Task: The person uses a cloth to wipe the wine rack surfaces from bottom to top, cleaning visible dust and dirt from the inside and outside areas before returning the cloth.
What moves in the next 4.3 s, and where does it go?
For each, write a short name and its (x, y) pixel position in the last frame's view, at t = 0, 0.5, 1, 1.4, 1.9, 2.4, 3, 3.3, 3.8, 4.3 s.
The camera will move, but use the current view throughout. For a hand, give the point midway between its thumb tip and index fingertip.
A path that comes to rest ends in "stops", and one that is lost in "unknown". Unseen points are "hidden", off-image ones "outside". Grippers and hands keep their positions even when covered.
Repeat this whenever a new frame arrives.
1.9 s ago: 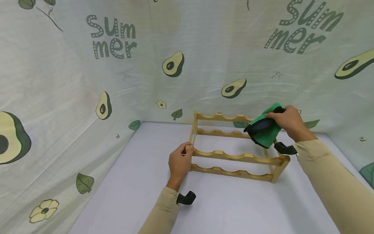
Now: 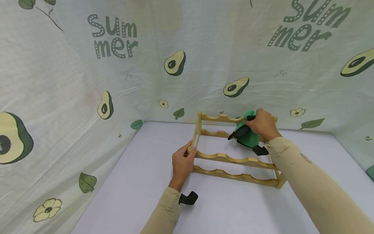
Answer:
green cloth with black trim: (247, 131) (241, 130) (220, 127) (212, 127) (203, 126) (204, 126) (209, 126) (217, 125) (240, 126) (258, 129)
right hand: (253, 119) (247, 118) (227, 115) (217, 114) (203, 114) (204, 116) (212, 115) (220, 115) (245, 113) (265, 116)

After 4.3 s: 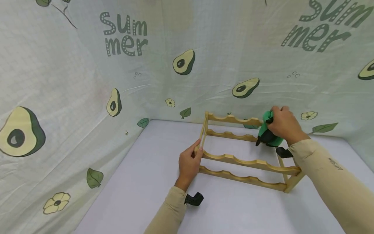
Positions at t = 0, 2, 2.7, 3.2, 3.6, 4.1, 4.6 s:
green cloth with black trim: (268, 131) (255, 151) (236, 147) (226, 147) (217, 146) (224, 146) (237, 148)
wooden wine rack: (247, 151) (250, 157) stops
left hand: (202, 145) (206, 152) stops
right hand: (276, 118) (258, 145) (237, 143) (226, 144) (214, 138) (222, 141) (235, 143)

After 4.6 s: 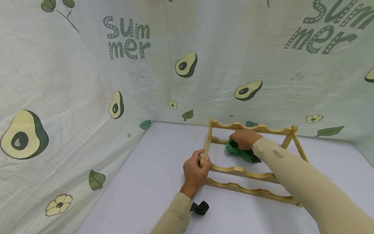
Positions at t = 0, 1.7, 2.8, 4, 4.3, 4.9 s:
green cloth with black trim: (240, 151) (278, 164) (263, 163) (226, 154) (229, 163) (226, 151)
right hand: (238, 146) (281, 154) (254, 153) (221, 149) (220, 162) (227, 148)

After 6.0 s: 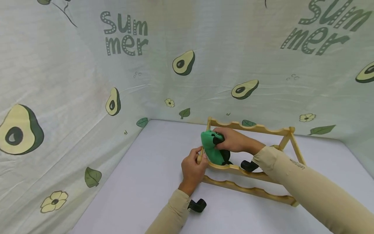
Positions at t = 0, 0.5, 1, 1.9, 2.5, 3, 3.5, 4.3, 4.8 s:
green cloth with black trim: (214, 148) (215, 156) (218, 153) (266, 132) (283, 151) (286, 161) (281, 140) (288, 142) (288, 150)
wooden wine rack: (251, 160) (252, 160) (251, 160) (252, 160) (251, 159) (251, 158) (251, 157) (245, 153) (239, 151)
left hand: (205, 152) (207, 153) (209, 154) (208, 154) (207, 152) (208, 152) (208, 153) (200, 135) (197, 128)
right hand: (214, 144) (214, 156) (218, 153) (264, 127) (284, 156) (292, 163) (285, 144) (289, 141) (290, 149)

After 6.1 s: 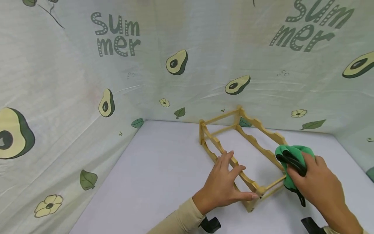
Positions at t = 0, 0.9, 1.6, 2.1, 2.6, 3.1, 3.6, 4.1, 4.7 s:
green cloth with black trim: (293, 163) (284, 167) (224, 166) (249, 170) (276, 177) (271, 190) (258, 191) (225, 187) (209, 180)
wooden wine rack: (246, 153) (247, 144) (244, 142) (240, 140) stops
left hand: (252, 185) (234, 169) (219, 158) (215, 154) stops
right hand: (300, 163) (288, 168) (232, 170) (258, 174) (287, 184) (282, 197) (267, 197) (232, 191) (217, 181)

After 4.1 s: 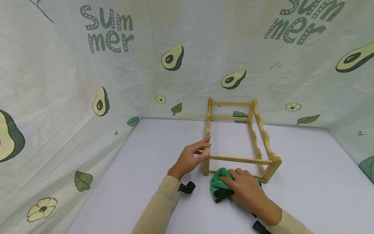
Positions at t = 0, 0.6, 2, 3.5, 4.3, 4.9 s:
green cloth with black trim: (223, 184) (207, 177) (285, 162) (285, 163) (298, 162) (298, 161)
wooden wine rack: (237, 137) (236, 137) (234, 139) (232, 137) (252, 144) (250, 136)
left hand: (212, 150) (212, 150) (224, 159) (264, 173) (248, 179) (222, 155)
right hand: (230, 187) (214, 178) (289, 154) (289, 156) (306, 156) (307, 156)

